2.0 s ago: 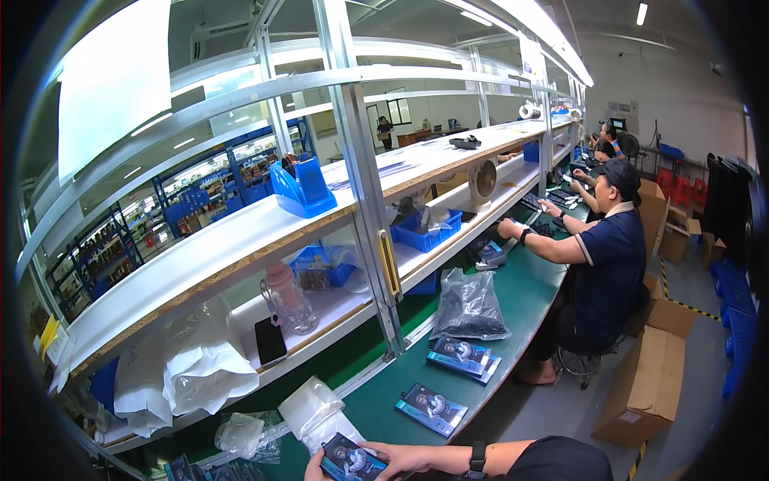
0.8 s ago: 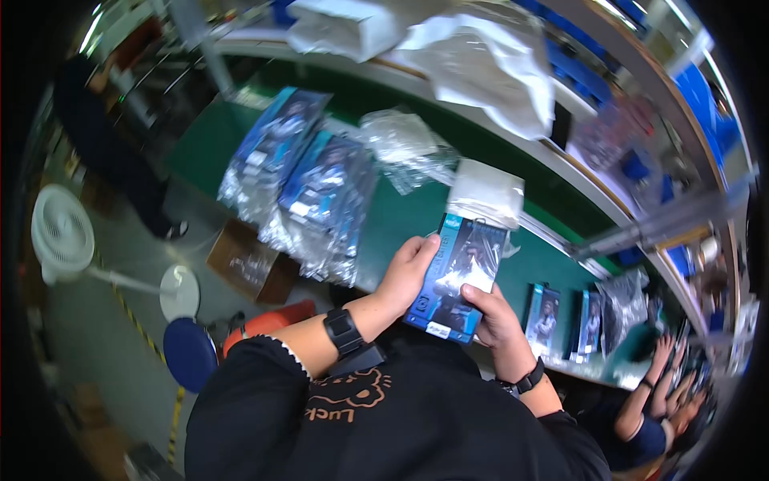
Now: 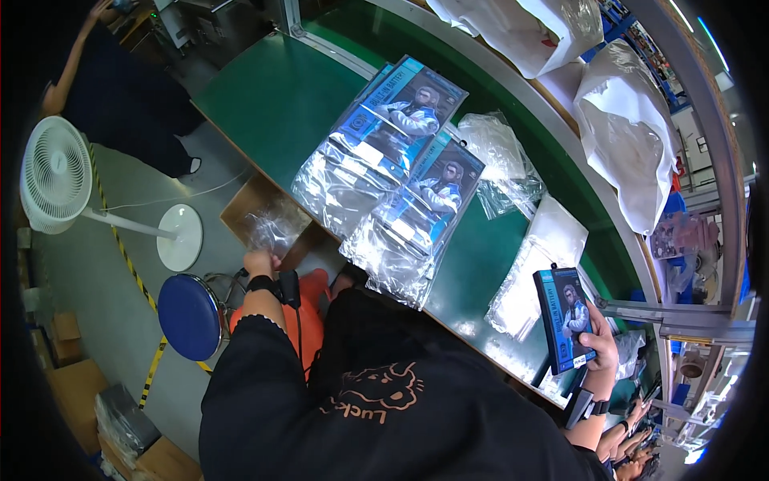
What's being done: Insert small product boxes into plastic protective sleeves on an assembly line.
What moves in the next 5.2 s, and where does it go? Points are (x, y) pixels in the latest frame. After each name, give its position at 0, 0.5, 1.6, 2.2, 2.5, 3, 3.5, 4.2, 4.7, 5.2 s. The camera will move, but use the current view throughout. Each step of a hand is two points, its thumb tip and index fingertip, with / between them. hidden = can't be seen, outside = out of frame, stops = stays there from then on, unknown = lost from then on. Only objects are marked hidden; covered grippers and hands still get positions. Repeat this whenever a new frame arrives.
blue product box: (566, 319) (566, 343) (512, 348) (506, 340) (512, 330) (502, 332) (509, 334) (514, 338) (517, 338) (555, 322)
clear plastic sleeve: hidden hidden hidden hidden hidden hidden (471, 241) (474, 243) (487, 257) (501, 240)
left hand: (269, 241)/(271, 249) (283, 287)/(274, 286) (495, 295)/(499, 294) (496, 276)/(498, 279) (506, 273)/(503, 276) (498, 275)/(501, 273) (509, 288)/(513, 286) (514, 304)/(519, 293) (535, 294)/(534, 295) (552, 297)/(552, 295)
right hand: (583, 342)/(577, 299) (586, 345)/(578, 332) (530, 350)/(523, 323) (522, 340)/(505, 325) (532, 330)/(517, 308) (522, 328)/(517, 305) (526, 331)/(537, 309) (536, 332)/(540, 315) (542, 345)/(540, 327) (528, 375)/(582, 335)

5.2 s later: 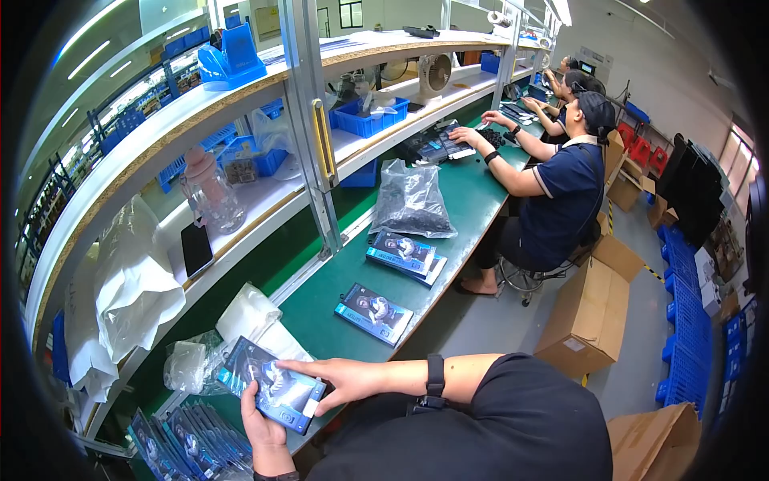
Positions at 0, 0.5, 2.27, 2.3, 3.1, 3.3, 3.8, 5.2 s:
blue product box: (272, 384) (264, 354) (314, 368) (319, 367) (340, 345) (352, 346) (350, 355) (320, 396)
clear plastic sleeve: (256, 373) (252, 340) hidden hidden outside outside hidden hidden
left hand: (251, 384)/(262, 371) (278, 395)/(283, 374) (262, 450)/(265, 447) (266, 463)/(269, 459) outside outside (298, 406)/(299, 398) (274, 397)/(274, 391)
right hand: (322, 413)/(280, 357) (308, 400)/(276, 369) (349, 354)/(334, 346) (356, 348)/(341, 340) (364, 318)/(359, 317) (383, 348)/(378, 342) (363, 349)/(357, 349) (310, 381)/(305, 367)

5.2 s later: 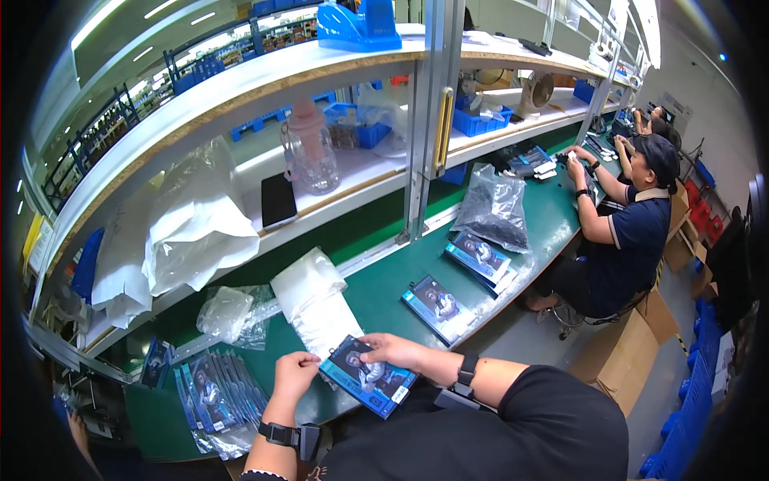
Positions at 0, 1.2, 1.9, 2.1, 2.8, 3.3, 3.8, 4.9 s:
blue product box: (368, 376) (331, 318) (324, 399) (297, 403) (199, 395) stops
blue product box: (439, 309) (439, 309) (439, 309) (439, 309) (433, 313) (403, 333) (392, 376) (381, 364)
clear plastic sleeve: (330, 343) (336, 326) (316, 410) (289, 413) (204, 406) stops
left hand: (314, 365)/(315, 359) (344, 360)/(367, 356) (303, 417)/(309, 395) (284, 426)/(290, 403) (219, 408)/(195, 392) (330, 381)/(333, 370) (332, 358)/(332, 355) (328, 345)/(332, 343)
right hand: (361, 359)/(356, 344) (369, 329)/(351, 316) (376, 344)/(372, 345) (358, 343)/(357, 345) (414, 290)/(426, 277) (396, 351)/(396, 315) (394, 350)/(380, 349) (373, 351)/(363, 347)

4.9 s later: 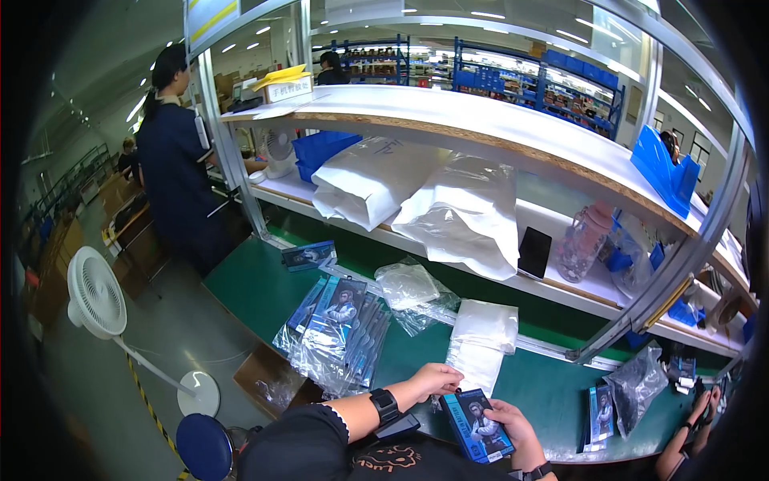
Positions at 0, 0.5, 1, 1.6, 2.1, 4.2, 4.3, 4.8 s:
blue product box: (477, 424) (481, 416) (481, 409) (511, 369) (426, 358) (408, 360) stops
blue product box: (600, 414) (600, 414) (600, 414) (600, 414) (600, 414) (458, 428) (464, 428) (466, 419)
clear plastic sleeve: (472, 367) (470, 372) (478, 396) (507, 382) (421, 367) (399, 369) stops
left hand: (461, 378)/(462, 379) (454, 383)/(462, 381) (466, 389)/(471, 383) (483, 405)/(496, 416) (421, 380)/(427, 357) (444, 383)/(446, 381) (439, 383)/(442, 382) (449, 392)/(467, 385)
right hand: (487, 411)/(480, 402) (493, 407)/(489, 391) (503, 398)/(498, 405) (512, 404)/(513, 384) (469, 415)/(471, 390) (473, 415)/(467, 399) (477, 414)/(474, 398) (482, 402)/(485, 396)

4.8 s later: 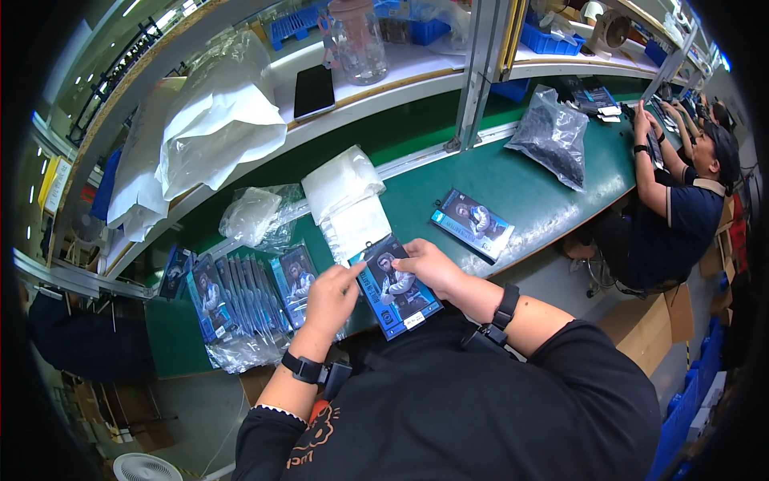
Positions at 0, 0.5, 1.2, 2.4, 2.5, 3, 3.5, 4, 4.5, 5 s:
blue product box: (395, 286) (362, 267) (377, 261) (291, 279) (291, 279) (291, 279) (291, 279) (291, 279) (291, 279) hidden
blue product box: (473, 225) (473, 225) (473, 225) (412, 302) (400, 308) (382, 293) (387, 285) (376, 287) (396, 230) (332, 252)
clear plastic sleeve: (359, 238) (358, 252) (374, 268) (296, 291) (296, 291) (296, 291) (296, 291) (296, 291) (296, 291) hidden
clear plastic sleeve: hidden hidden hidden (363, 240) (363, 241) (360, 237) (357, 239) (359, 266) (387, 244) (328, 267)
left hand: (350, 279)/(360, 261) (334, 253)/(347, 247) (350, 269)/(354, 248) (353, 266)/(354, 256) (354, 267)/(355, 255) (338, 268)/(342, 260) (333, 270)/(339, 263) (342, 254)/(354, 253) (349, 253)/(381, 260) (314, 280)/(314, 275)
right hand: (392, 262)/(393, 251) (385, 301)/(384, 252) (364, 314)/(344, 286) (412, 278)/(394, 267) (398, 283)/(379, 273) (377, 274)/(361, 265) (384, 263)/(378, 247) (370, 266)/(385, 273) (386, 245)/(377, 210) (369, 289)/(360, 261)

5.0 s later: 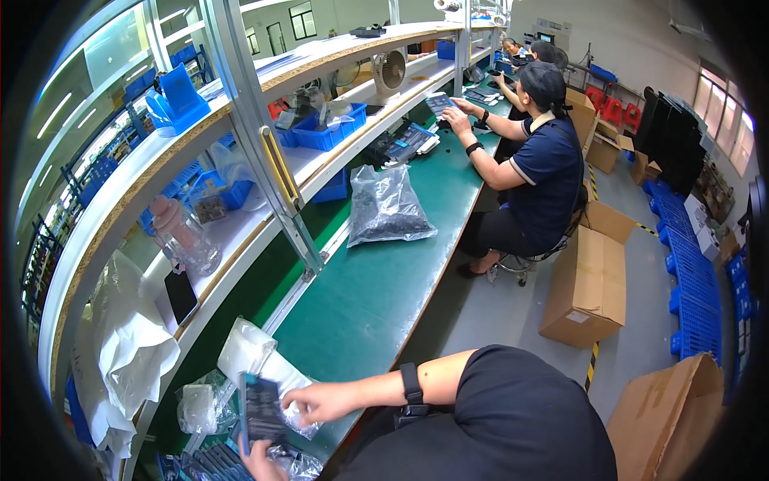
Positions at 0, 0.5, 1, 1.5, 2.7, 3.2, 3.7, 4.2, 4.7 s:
blue product box: outside outside outside outside (233, 476) hidden hidden hidden hidden
blue product box: (261, 411) (266, 447) (260, 445) (266, 444) (198, 452) outside outside outside hidden
stack of sleeved blue boxes: (210, 467) (210, 467) (210, 467) (225, 480) (237, 479) outside (166, 472) outside outside
clear plastic sleeve: (266, 423) (275, 455) (272, 453) (277, 453) (207, 460) outside outside outside hidden
left hand: (263, 437)/(262, 433) (291, 456)/(256, 447) outside outside outside outside (188, 478)/(186, 477) (230, 477)/(231, 479) outside
right hand: (303, 424)/(284, 407) (262, 326)/(252, 321) (284, 440)/(292, 420) (266, 444)/(287, 421) (210, 454)/(220, 439) (188, 461)/(213, 449) (233, 460)/(244, 453) outside (231, 457)/(238, 454)

